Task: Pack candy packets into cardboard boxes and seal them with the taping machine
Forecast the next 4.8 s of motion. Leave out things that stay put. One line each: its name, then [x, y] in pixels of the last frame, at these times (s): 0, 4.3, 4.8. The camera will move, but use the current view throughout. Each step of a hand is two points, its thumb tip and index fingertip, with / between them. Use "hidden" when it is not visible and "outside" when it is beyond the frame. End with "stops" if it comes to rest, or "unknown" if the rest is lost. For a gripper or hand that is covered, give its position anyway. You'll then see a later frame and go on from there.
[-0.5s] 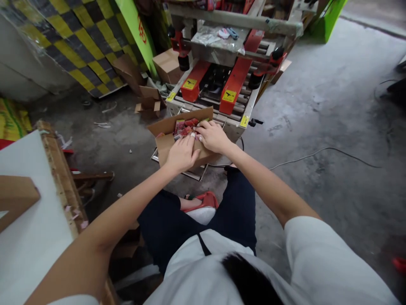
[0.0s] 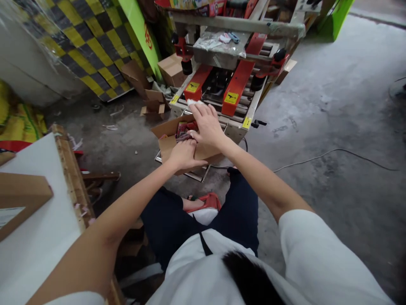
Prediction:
cardboard box of candy packets: [21, 202] [106, 203] [184, 141]
right hand: [190, 132]/[187, 110] [133, 204]/[131, 213] unknown

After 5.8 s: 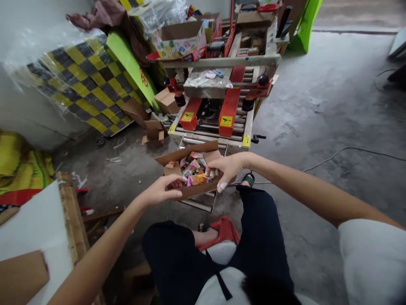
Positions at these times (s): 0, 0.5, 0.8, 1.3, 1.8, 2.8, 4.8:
cardboard box of candy packets: [192, 171] [192, 167] [192, 167] [190, 168] [193, 172] [201, 126] [199, 125]
left hand: [185, 192]/[186, 183] [183, 177]/[174, 159] [185, 178]/[183, 161] [192, 182]/[190, 161] [190, 179]/[181, 150] [209, 134]/[188, 123] [206, 133]/[186, 123]
right hand: [218, 191]/[207, 177] [206, 170]/[196, 156] [195, 167]/[193, 163] [194, 166]/[193, 146] [197, 169]/[200, 162] [258, 217]/[256, 211] [229, 172]/[224, 167]

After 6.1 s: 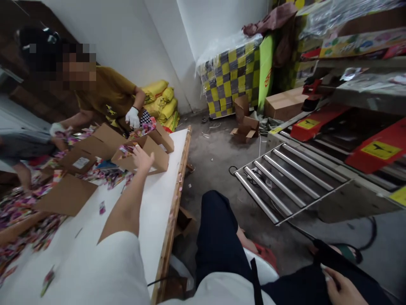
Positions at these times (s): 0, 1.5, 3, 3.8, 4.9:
cardboard box of candy packets: [143, 157] [292, 172] [310, 179] [295, 179] [297, 175]
left hand: [153, 154]/[140, 148] [329, 199]/[318, 201] [264, 172]/[251, 166] [272, 181]/[264, 175] [282, 201]/[283, 185]
right hand: [325, 276]/[321, 273] [313, 190]/[297, 195] unknown

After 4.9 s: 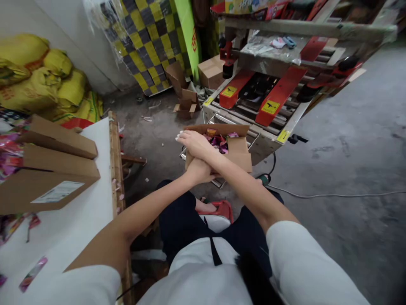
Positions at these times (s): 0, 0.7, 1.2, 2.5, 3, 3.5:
cardboard box of candy packets: [217, 151] [217, 148] [218, 147] [214, 148] [216, 152] [223, 142]
left hand: [218, 171]/[217, 156] [222, 172]/[216, 151] [222, 171]/[214, 158] [221, 171]/[214, 159] [215, 172]/[210, 148] [214, 155]/[209, 126]
right hand: [181, 146]/[174, 144] [210, 139]/[204, 139] [202, 137]/[196, 131] [224, 134]/[228, 120] [222, 152]/[220, 149] [250, 151]/[251, 142]

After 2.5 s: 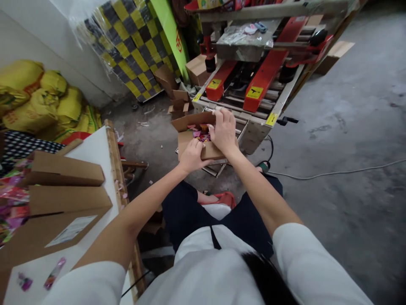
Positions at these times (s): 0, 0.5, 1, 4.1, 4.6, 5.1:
cardboard box of candy packets: [203, 140] [206, 144] [211, 134] hidden hidden hidden
cardboard box of candy packets: [54, 223] [54, 223] [54, 223] [201, 132] [203, 129] [203, 134]
left hand: [213, 161]/[204, 150] [208, 162]/[200, 141] [205, 147]/[197, 121] [241, 132]/[234, 131] [235, 142]/[235, 139] [192, 143]/[195, 123]
right hand: [209, 125]/[211, 112] [210, 143]/[210, 140] [236, 138]/[236, 129] unknown

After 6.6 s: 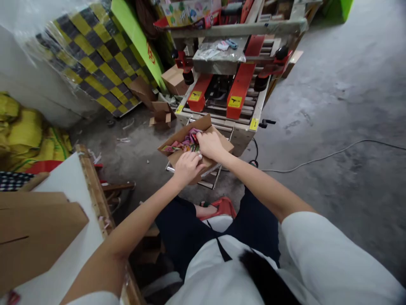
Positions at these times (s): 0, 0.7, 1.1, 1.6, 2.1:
cardboard box of candy packets: [195, 151] [196, 153] [196, 154] [202, 156] [204, 158]
left hand: [206, 167]/[201, 163] [189, 157]/[188, 149] [191, 153]/[193, 151] [192, 150]/[179, 139] [204, 175]/[189, 146]
right hand: [200, 142]/[199, 141] [191, 149]/[193, 150] [195, 147]/[193, 141] [199, 141]/[196, 140] [198, 143]/[194, 140]

